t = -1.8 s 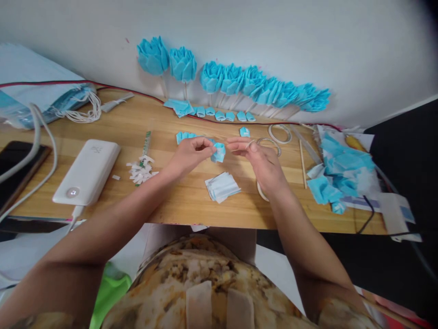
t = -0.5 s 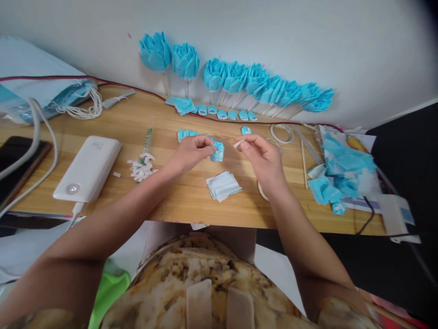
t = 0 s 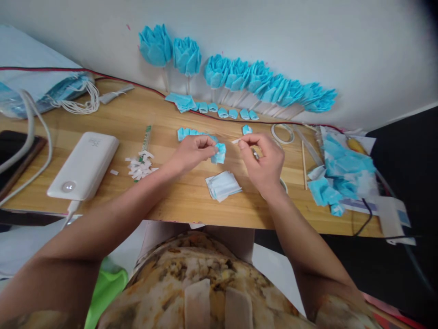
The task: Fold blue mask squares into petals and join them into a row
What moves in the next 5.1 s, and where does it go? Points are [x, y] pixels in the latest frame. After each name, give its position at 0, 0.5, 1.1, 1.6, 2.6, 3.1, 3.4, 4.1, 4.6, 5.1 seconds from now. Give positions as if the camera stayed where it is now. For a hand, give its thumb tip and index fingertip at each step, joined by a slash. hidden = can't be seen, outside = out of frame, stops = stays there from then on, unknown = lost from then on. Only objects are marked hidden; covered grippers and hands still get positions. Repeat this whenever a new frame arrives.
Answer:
folded blue mask petal: [219, 154] [217, 148] [219, 155] [218, 155] [219, 157] [218, 154] [217, 155] [221, 149] [226, 148] [223, 147]
small white tape strip: [236, 141] [241, 158] [244, 153] [242, 148] [227, 152] [221, 154] [220, 153] [223, 149] [229, 147] [226, 145]
right hand: [241, 141]/[237, 144] [240, 157]/[225, 161] [245, 151]/[228, 149] [241, 146]/[225, 150] [230, 154]/[223, 154] [226, 156]/[220, 156] [225, 156]/[218, 155] [223, 155]/[219, 135] [228, 152]/[223, 134] [265, 145]/[261, 137]

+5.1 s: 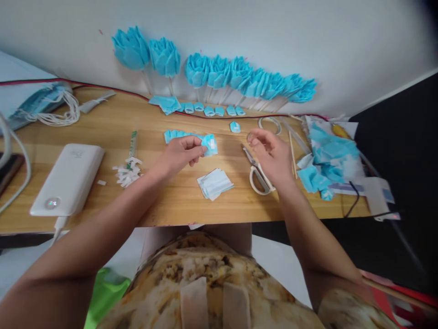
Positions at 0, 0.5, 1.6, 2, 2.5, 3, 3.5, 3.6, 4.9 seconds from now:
small white tape strip: [212, 143] [212, 144] [209, 143] [210, 142] [210, 141] [210, 139] [216, 143] [218, 141] [217, 152]
right hand: [251, 139]/[247, 132] [246, 153]/[245, 150] [221, 153]/[215, 158] [220, 148]/[215, 153] [214, 149]/[209, 154] [221, 148]/[214, 139] [217, 151]/[212, 129] [218, 149]/[212, 127] [218, 146]/[213, 132]

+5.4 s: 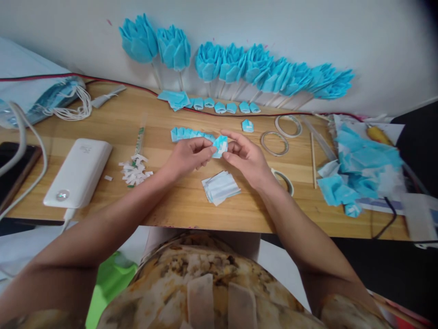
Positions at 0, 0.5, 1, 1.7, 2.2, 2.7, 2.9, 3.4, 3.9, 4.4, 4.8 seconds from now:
folded blue mask petal: [220, 146] [217, 143] [219, 147] [219, 148] [218, 146] [222, 157] [222, 156] [219, 150] [220, 149] [221, 145] [220, 145]
small white tape strip: [224, 147] [220, 144] hidden hidden hidden [224, 161] [224, 161] [221, 153] [221, 153] hidden hidden
left hand: [217, 149]/[210, 156] [212, 150]/[207, 154] [218, 155]/[212, 158] [217, 154]/[212, 158] [214, 152]/[209, 155] [218, 162]/[209, 165] [219, 154]/[215, 160] [213, 155]/[208, 158] [213, 150]/[210, 152] [216, 152]/[216, 154] [215, 152]/[216, 155]
right hand: [222, 154]/[219, 132] [232, 145]/[231, 145] [222, 157]/[222, 162] [223, 158]/[224, 164] [228, 150]/[230, 161] [225, 153]/[224, 156] [226, 152]/[228, 157] [228, 148]/[225, 157] [226, 151]/[226, 155] [227, 151]/[226, 156] [225, 153]/[223, 158]

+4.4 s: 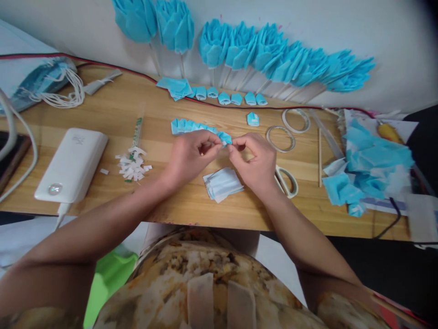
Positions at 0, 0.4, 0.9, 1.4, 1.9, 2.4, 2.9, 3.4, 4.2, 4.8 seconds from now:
folded blue mask petal: [225, 139] [224, 139] [225, 141] [232, 133] [224, 140] [221, 145] [222, 150] [222, 154] [228, 148] [225, 147]
left hand: [219, 147]/[220, 149] [218, 147]/[220, 150] [215, 146]/[218, 150] [204, 133]/[204, 138] [123, 155]/[131, 159] [195, 152]/[197, 147] [209, 154]/[205, 159] [213, 155]/[210, 160] [218, 157]/[221, 161] [217, 152]/[216, 153]
right hand: [232, 146]/[230, 152] [229, 147]/[227, 153] [229, 149]/[227, 154] [239, 138]/[239, 142] [230, 142]/[231, 145] [226, 148]/[226, 150] [228, 153]/[218, 154] [230, 151]/[220, 136] [224, 149]/[222, 134] [221, 150]/[220, 134]

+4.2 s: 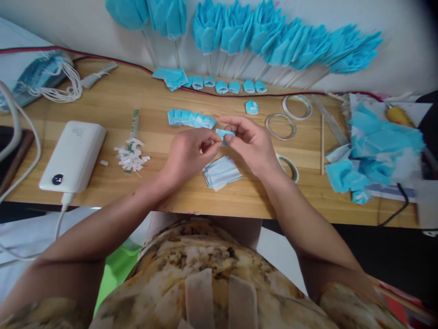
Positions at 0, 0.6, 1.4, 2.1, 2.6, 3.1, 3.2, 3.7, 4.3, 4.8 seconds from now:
folded blue mask petal: [224, 135] [221, 134] [220, 135] [220, 136] [220, 136] [222, 133] [222, 133] [222, 134] [229, 127] [225, 131]
left hand: [215, 145]/[218, 149] [213, 140]/[213, 142] [212, 141]/[212, 142] [210, 142]/[212, 144] [211, 142]/[214, 143] [213, 137]/[213, 142] [215, 139]/[214, 144] [210, 140]/[213, 142] [179, 131]/[179, 132] [122, 140]/[119, 146]
right hand: [219, 135]/[218, 121] [216, 136]/[215, 121] [216, 138]/[214, 123] [215, 138]/[213, 125] [217, 138]/[214, 124] [220, 134]/[219, 121] [218, 135]/[217, 122] [218, 136]/[216, 123] [230, 126]/[231, 114] [225, 130]/[226, 118]

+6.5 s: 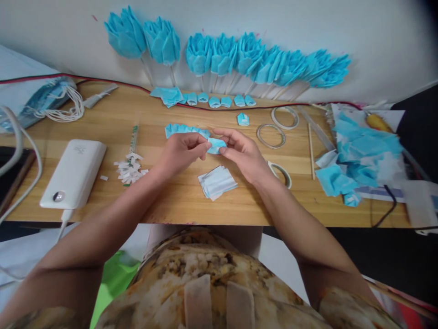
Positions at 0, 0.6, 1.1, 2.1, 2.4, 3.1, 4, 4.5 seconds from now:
left hand: [210, 144]/[203, 157] [212, 140]/[208, 145] [213, 147]/[208, 153] [208, 135]/[203, 142] [208, 134]/[202, 141] [217, 144]/[209, 150] [214, 146]/[212, 153] [211, 149]/[209, 151]

